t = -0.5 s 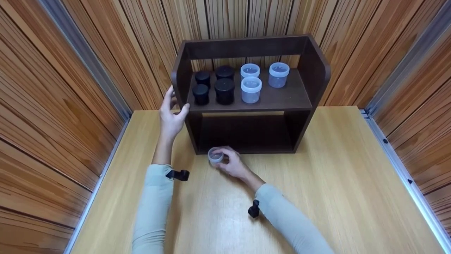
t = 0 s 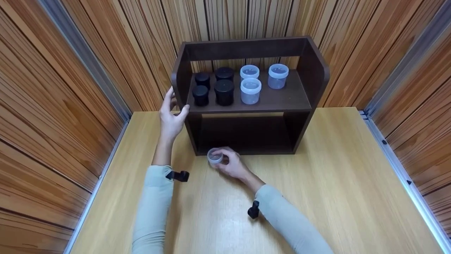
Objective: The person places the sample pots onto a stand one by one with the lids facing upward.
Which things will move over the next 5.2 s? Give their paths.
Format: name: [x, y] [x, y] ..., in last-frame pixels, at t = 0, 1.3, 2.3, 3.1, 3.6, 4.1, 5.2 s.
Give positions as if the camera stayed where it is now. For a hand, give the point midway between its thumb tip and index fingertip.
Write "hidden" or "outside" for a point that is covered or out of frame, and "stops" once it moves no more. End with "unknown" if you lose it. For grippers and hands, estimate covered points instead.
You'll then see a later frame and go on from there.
translucent plastic sample pot with lid: [216, 157] [232, 158] [260, 147] [280, 124] [283, 101] [282, 89] [279, 90]
right hand: [217, 161] [234, 162] [261, 151] [282, 127] [286, 103] [284, 88] [281, 89]

